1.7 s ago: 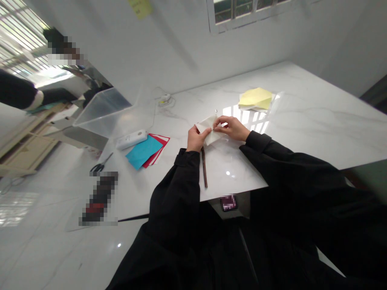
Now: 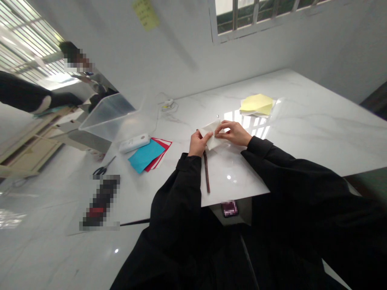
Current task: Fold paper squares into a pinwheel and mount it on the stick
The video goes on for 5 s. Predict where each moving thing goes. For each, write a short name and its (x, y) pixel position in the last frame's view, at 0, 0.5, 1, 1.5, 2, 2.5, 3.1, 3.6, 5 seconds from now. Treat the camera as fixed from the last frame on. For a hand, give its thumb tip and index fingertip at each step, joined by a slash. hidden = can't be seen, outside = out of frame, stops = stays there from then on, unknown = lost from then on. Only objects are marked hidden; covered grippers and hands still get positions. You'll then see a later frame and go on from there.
right hand: (215, 136)/(215, 135) (215, 135)/(216, 134) (214, 134)/(218, 134) (212, 132)/(217, 131) (212, 132)/(215, 117) (212, 132)/(214, 125) (213, 132)/(215, 127) (212, 133)/(217, 128) (213, 132)/(222, 131)

